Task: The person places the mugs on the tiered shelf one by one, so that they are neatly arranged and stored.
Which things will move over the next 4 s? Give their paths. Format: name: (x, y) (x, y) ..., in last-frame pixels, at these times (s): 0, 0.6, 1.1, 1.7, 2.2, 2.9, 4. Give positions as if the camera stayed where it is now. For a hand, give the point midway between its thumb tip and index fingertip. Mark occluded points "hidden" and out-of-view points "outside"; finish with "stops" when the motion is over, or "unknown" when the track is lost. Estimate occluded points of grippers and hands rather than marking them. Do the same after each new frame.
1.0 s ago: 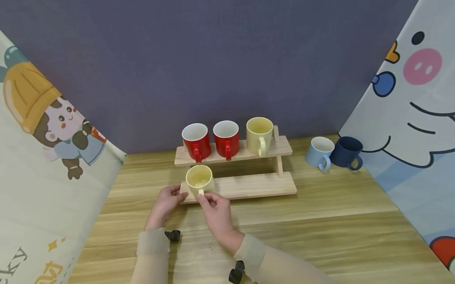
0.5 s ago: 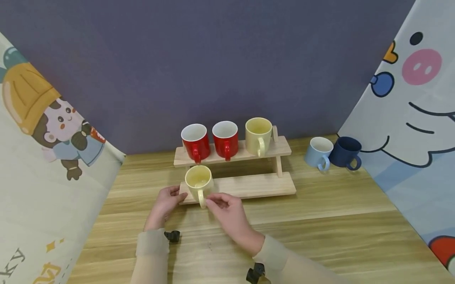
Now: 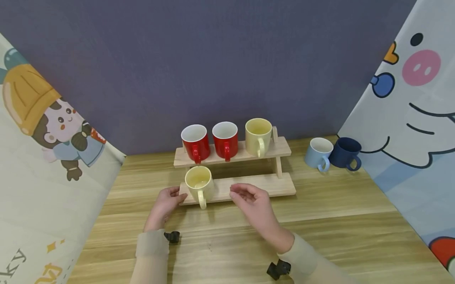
right hand: (232, 193) (279, 172) (313, 161) (335, 156) (333, 159) (327, 159) (324, 162)

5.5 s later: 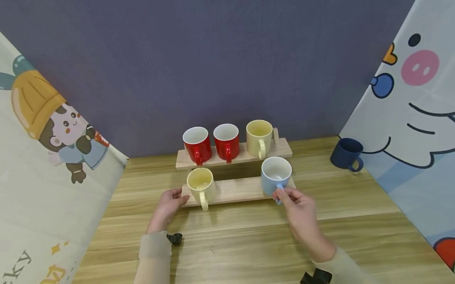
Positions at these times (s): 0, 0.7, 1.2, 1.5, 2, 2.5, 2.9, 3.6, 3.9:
light blue mug: (276, 176) (241, 181) (231, 181) stops
right hand: (279, 193) (243, 198) (231, 197) (230, 196) (229, 196) (229, 196) (235, 198) (257, 188) (274, 180)

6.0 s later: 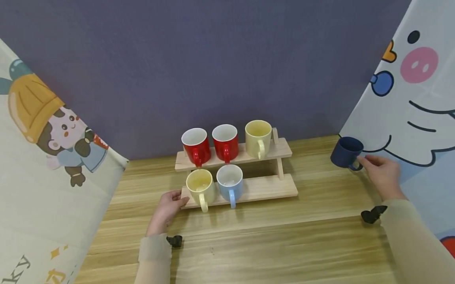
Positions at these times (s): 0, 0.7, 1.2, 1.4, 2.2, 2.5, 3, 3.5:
dark blue mug: (347, 152) (346, 152) (345, 154) (341, 156) (332, 161) (325, 165) (297, 175) (274, 178)
right hand: (366, 158) (359, 159) (355, 162) (351, 162) (341, 172) (333, 178) (303, 188) (278, 192)

